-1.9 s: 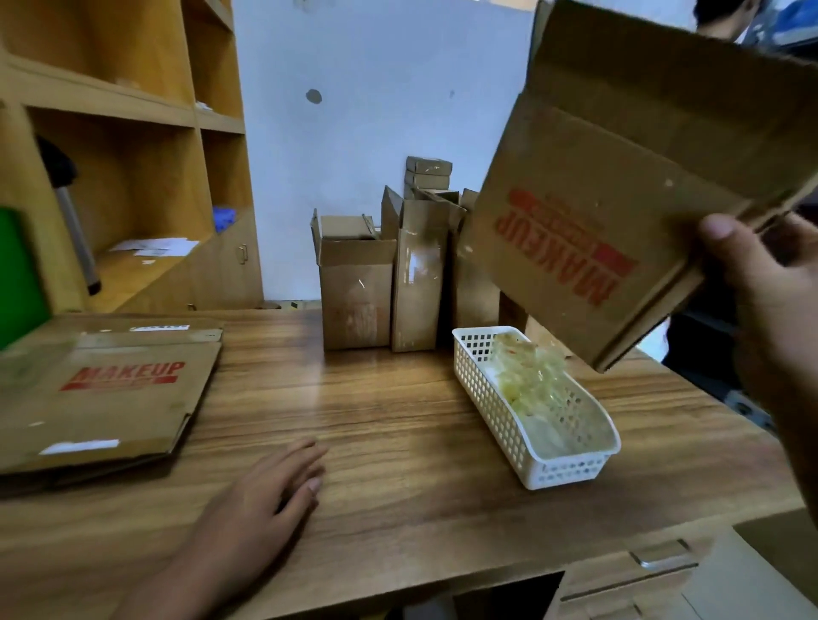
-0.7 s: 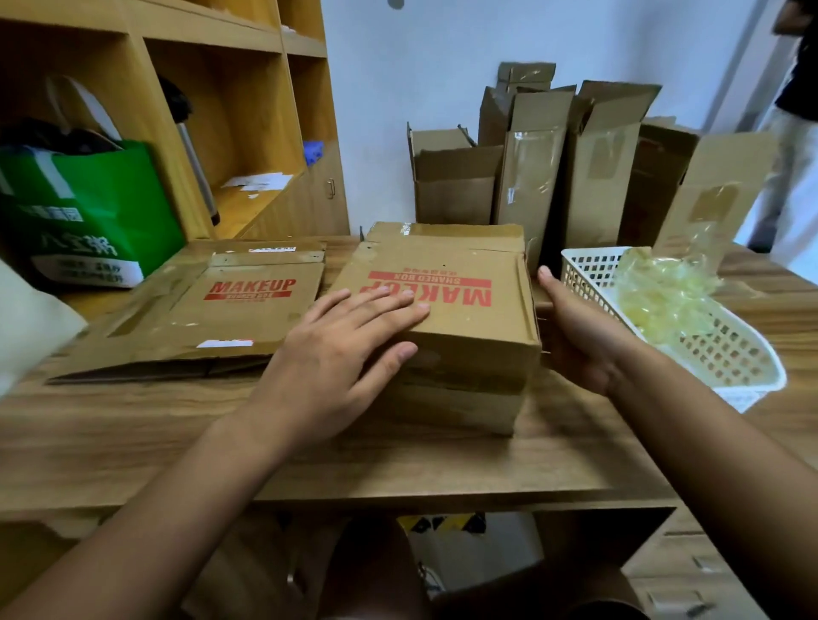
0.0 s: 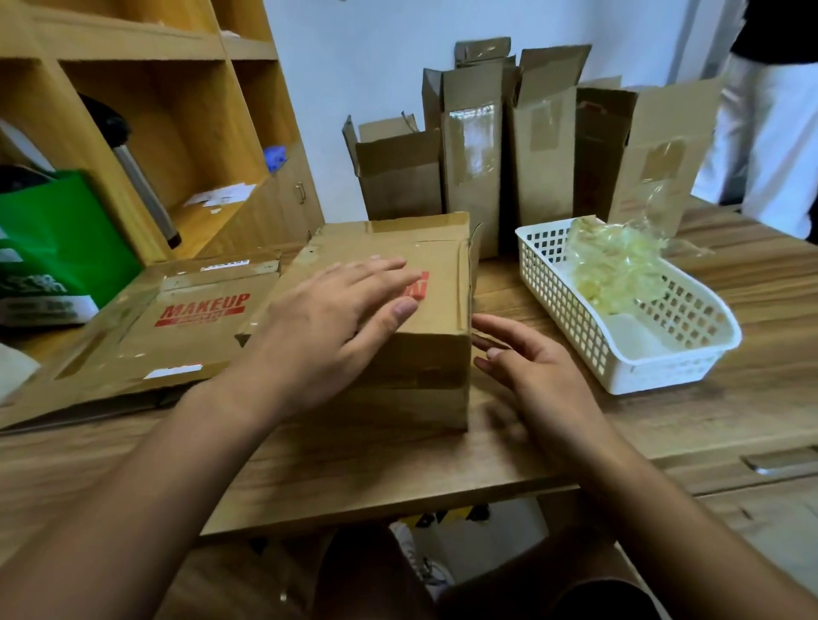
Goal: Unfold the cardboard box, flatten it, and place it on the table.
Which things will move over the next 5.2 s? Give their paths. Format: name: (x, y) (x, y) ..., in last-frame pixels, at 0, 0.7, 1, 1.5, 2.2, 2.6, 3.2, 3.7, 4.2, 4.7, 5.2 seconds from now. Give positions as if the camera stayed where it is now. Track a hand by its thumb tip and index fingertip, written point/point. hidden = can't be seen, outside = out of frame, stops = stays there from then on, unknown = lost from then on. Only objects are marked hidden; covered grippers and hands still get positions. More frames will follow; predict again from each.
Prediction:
left hand: (409, 297)/(422, 259) (395, 301)/(422, 279) (392, 302)/(420, 283) (392, 303)/(420, 284) (389, 304)/(424, 289) (392, 295)/(422, 278) (393, 297)/(421, 277) (390, 295)/(422, 280) (391, 296)/(418, 274) stops
right hand: (493, 359)/(471, 316) (500, 343)/(479, 304) (501, 335)/(487, 302) (486, 314)/(483, 309) (499, 315)/(495, 306) (486, 337)/(483, 322) (477, 308)/(474, 309) (486, 321)/(486, 330) (512, 333)/(511, 344) (630, 254)/(642, 257) (641, 259)/(632, 262)

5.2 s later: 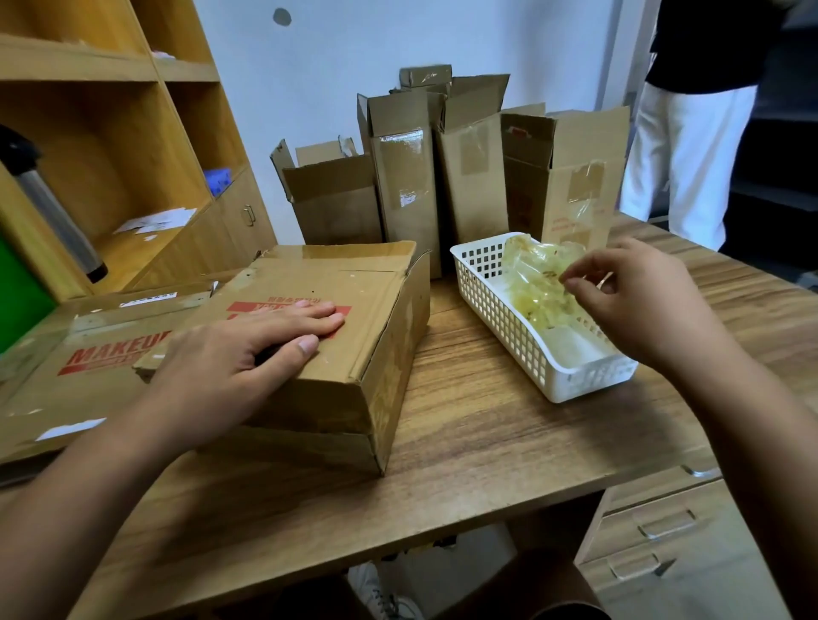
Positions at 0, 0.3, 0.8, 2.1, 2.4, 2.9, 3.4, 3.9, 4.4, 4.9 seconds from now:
left hand: (311, 338)/(344, 305) (308, 338)/(342, 309) (306, 352)/(341, 325) stops
right hand: (566, 280)/(558, 283) (583, 265)/(563, 258) (435, 368)/(421, 357) (427, 382)/(414, 372) (426, 383)/(414, 361) (406, 378)/(412, 356) (402, 372)/(401, 351) (401, 367)/(405, 348) (403, 385)/(409, 370) (405, 375)/(400, 360)

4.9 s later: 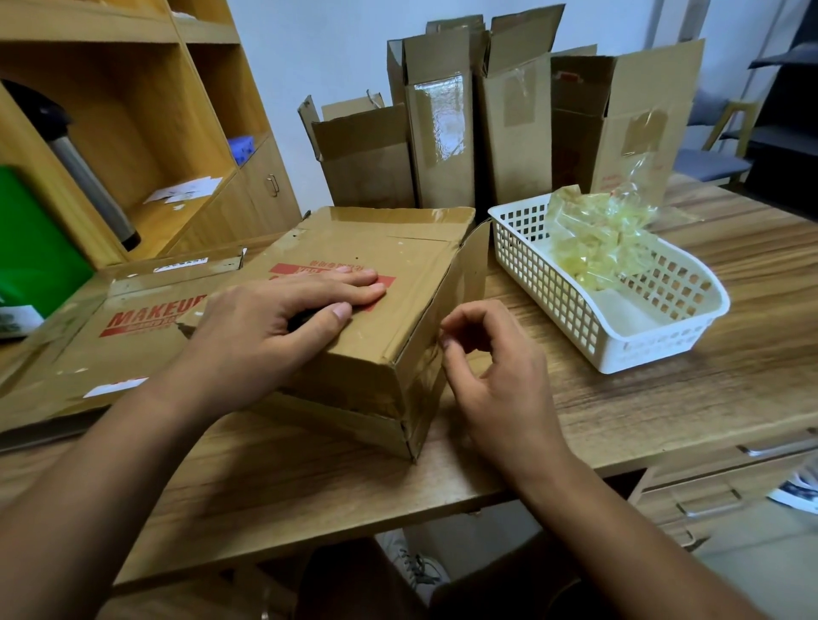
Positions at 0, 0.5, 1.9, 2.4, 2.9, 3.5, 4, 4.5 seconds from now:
cardboard box with red MAKEUP print: (358, 320) (358, 320) (346, 315) (326, 321) stops
strip of brown packing tape: (428, 363) (427, 391) (416, 444) (440, 398) (363, 423) (402, 396) (324, 442) (399, 396)
left hand: (343, 301)/(381, 279) (345, 299)/(382, 278) (352, 284)/(382, 260) (388, 327)/(388, 259) (415, 337)/(388, 255) (383, 353)/(380, 264) (396, 347)/(382, 259) (340, 358)/(356, 273)
right hand: (446, 340)/(442, 323) (433, 398)/(446, 393) (425, 456)/(423, 460) (453, 419)/(476, 441) (364, 496)/(374, 505) (405, 415)/(414, 393) (338, 500)/(344, 502) (431, 403)/(458, 409)

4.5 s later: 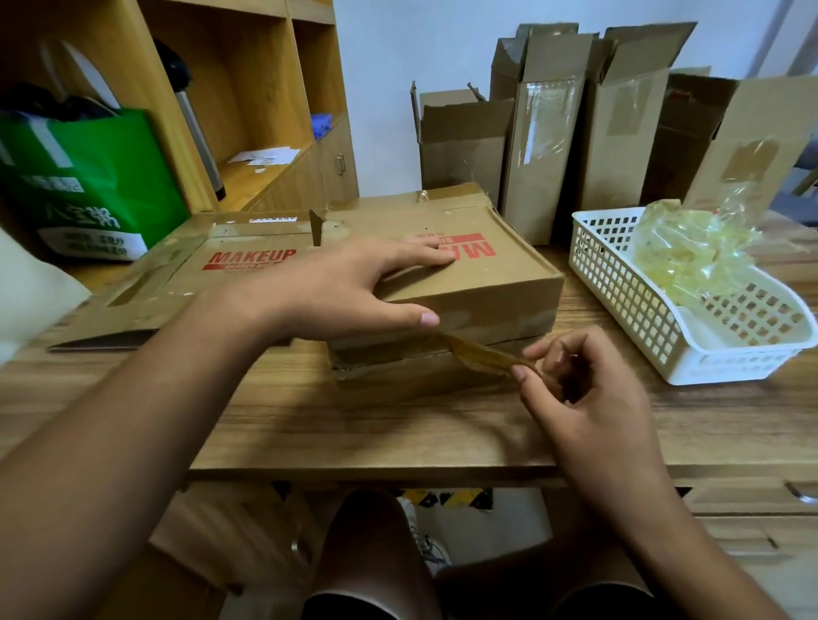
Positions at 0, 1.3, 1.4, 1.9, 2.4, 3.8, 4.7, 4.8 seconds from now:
cardboard box with red MAKEUP print: (435, 281) (426, 277) (426, 277) (429, 276) (426, 276) (418, 282) (409, 282) (407, 283)
strip of brown packing tape: (488, 358) (466, 375) (463, 380) (480, 403) (473, 392) (536, 426) (492, 439) (505, 438)
left hand: (445, 313)/(465, 244) (433, 305)/(438, 268) (439, 304)/(440, 268) (445, 303)/(451, 260) (443, 308)/(464, 246) (493, 312)/(497, 242) (502, 316)/(491, 245) (482, 316)/(478, 242)
right hand: (513, 371)/(547, 377) (485, 365)/(518, 364) (481, 374)/(509, 371) (424, 411)/(467, 392) (451, 395)/(464, 375) (513, 436)/(522, 416) (473, 445)/(474, 426) (467, 429)/(490, 418)

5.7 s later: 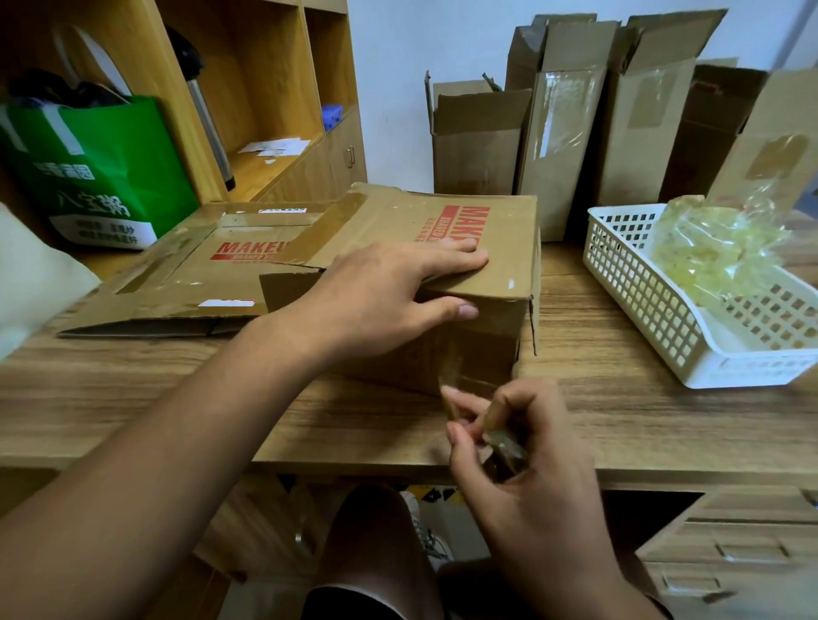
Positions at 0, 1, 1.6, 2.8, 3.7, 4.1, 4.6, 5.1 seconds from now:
cardboard box with red MAKEUP print: (415, 279) (424, 275) (430, 267) (435, 268) (432, 267) (433, 267) (441, 277) (444, 297)
strip of brown packing tape: (498, 444) (791, 184) (717, 250) (749, 316) (740, 336) (736, 341) (760, 325) (760, 325)
left hand: (477, 304)/(493, 239) (485, 308)/(506, 246) (484, 301)/(501, 233) (485, 305)/(500, 238) (486, 306)/(501, 236) (488, 307)/(503, 237) (484, 305)/(503, 244) (448, 296)/(469, 288)
right hand: (442, 434)/(486, 433) (748, 200)/(753, 171) (724, 233)/(705, 244) (729, 308)/(774, 281) (723, 315)/(757, 317) (706, 325)/(782, 291) (762, 253)/(739, 241) (567, 240)/(549, 211)

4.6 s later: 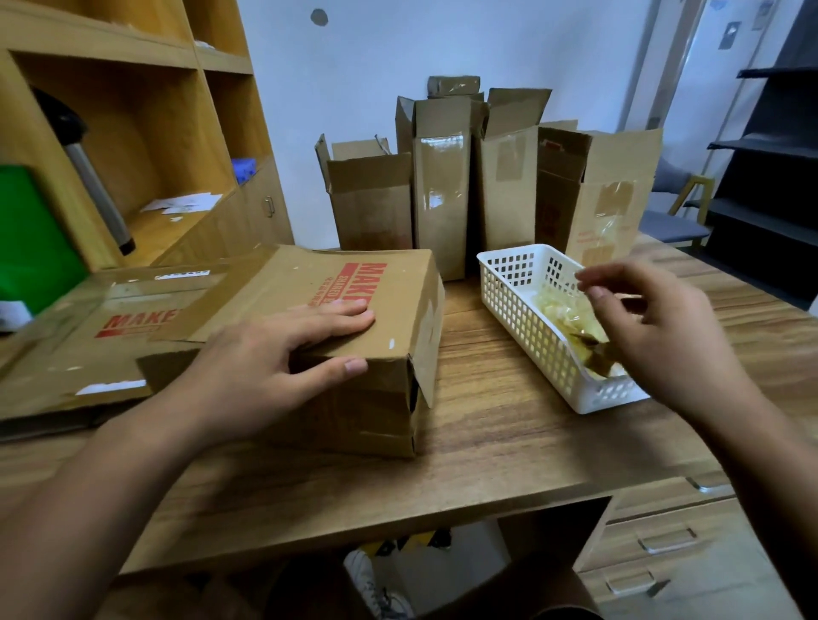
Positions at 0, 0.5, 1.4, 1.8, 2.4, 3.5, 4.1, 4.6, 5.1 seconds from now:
cardboard box with red MAKEUP print: (320, 343) (333, 357) (362, 368) (373, 360) (369, 358) stops
left hand: (360, 366)/(379, 303) (325, 361)/(353, 348) (295, 384)/(330, 339) (356, 365)/(389, 315) (345, 341)/(368, 339) (351, 335)/(352, 346) stops
right hand: (593, 287)/(576, 279) (442, 290)/(426, 264) (513, 448)/(478, 379) (487, 360)/(482, 295) (475, 432)/(460, 377) (482, 425)/(466, 407) (478, 422)/(466, 406) (479, 420)/(466, 406) (474, 424)/(458, 415)

